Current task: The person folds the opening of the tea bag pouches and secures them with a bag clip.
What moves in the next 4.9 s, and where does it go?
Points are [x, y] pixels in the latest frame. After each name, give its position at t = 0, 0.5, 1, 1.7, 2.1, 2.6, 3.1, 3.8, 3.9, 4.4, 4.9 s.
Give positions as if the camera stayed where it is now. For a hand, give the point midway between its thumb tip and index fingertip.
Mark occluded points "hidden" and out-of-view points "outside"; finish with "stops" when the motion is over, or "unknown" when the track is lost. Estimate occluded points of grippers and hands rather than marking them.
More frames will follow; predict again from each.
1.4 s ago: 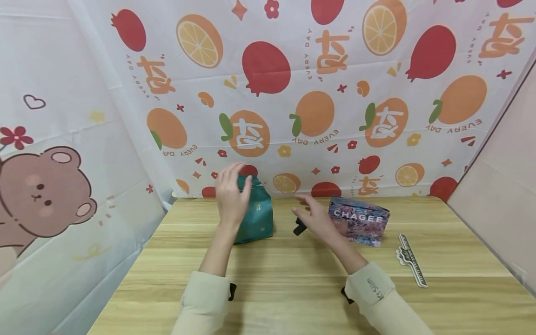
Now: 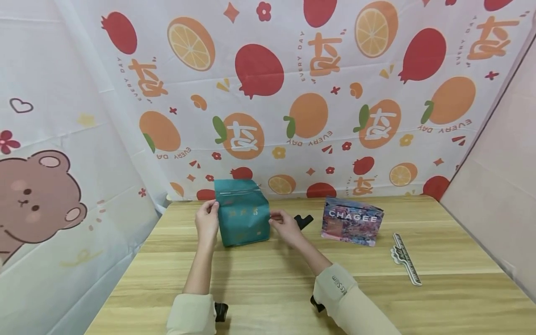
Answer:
teal tea pouch: [243, 215] [250, 218] stops
left hand: [202, 202] [209, 204] [211, 200] [246, 177] [250, 185] [251, 192] [250, 194] [247, 195] [247, 193] [246, 194] [250, 199]
right hand: [255, 217] [261, 221] [265, 213] [258, 203] [258, 198] [257, 200] [252, 200] [251, 197] stops

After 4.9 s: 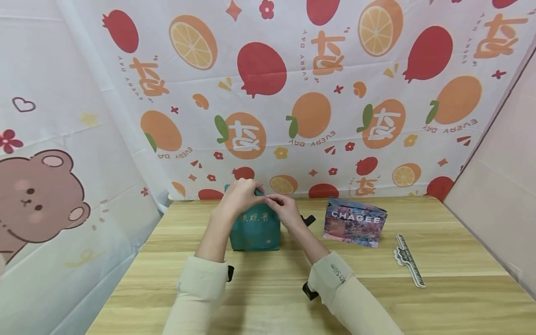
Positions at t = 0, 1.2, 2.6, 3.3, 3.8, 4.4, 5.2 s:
right hand: [251, 198] [252, 204] [257, 208] [259, 210] [261, 211] [261, 212] [251, 204]

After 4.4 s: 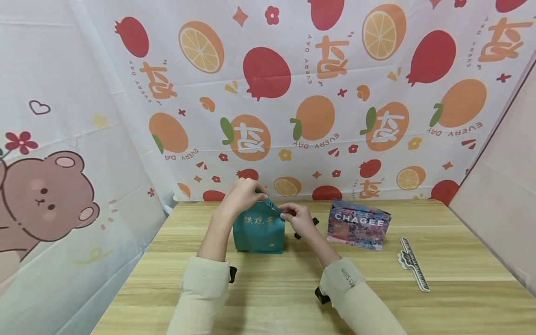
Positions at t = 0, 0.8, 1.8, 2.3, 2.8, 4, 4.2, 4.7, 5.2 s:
right hand: [265, 212] [255, 205] [255, 203] [258, 204] [257, 203] [259, 208] stops

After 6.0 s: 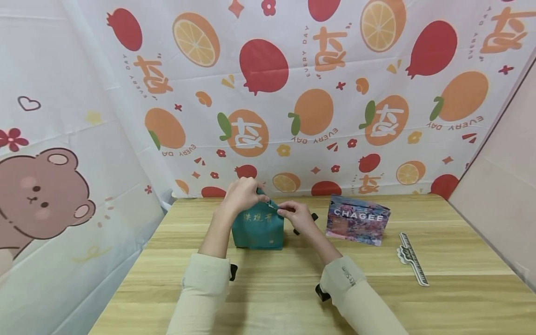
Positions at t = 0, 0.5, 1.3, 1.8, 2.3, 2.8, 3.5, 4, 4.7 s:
black bag clip: [312, 219] [312, 219] [312, 219] [312, 219] [312, 219] [312, 219] [312, 219] [312, 219] [289, 234]
right hand: [263, 209] [263, 209] [265, 212] [255, 205] [253, 203] [254, 203] [261, 198] [280, 214] [282, 228]

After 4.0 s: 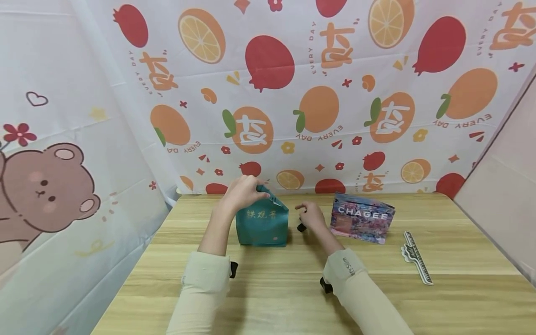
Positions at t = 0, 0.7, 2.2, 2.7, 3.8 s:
black bag clip: [303, 225] [303, 228] [301, 226] [297, 213] [298, 204]
right hand: [285, 211] [287, 225] [287, 220] [287, 213] [289, 202]

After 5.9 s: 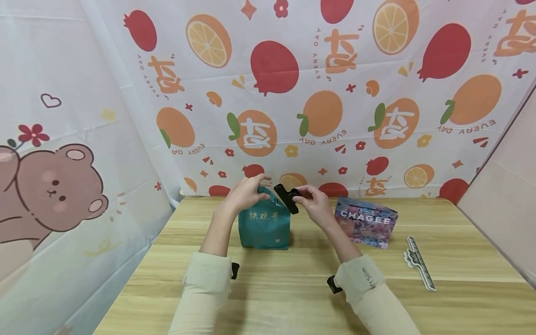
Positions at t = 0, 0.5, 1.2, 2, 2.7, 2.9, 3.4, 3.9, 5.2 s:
colorful CHAGEE tea pouch: [366, 223] [366, 223] [366, 223] [366, 223] [366, 223] [366, 223] [366, 223] [366, 227] [343, 227]
left hand: [257, 189] [257, 188] [257, 187] [257, 193] [265, 190] [278, 190] [312, 208] [321, 215] [306, 217]
right hand: [280, 195] [277, 192] [270, 194] [269, 194] [286, 191] [304, 190] [357, 191] [385, 208] [356, 209]

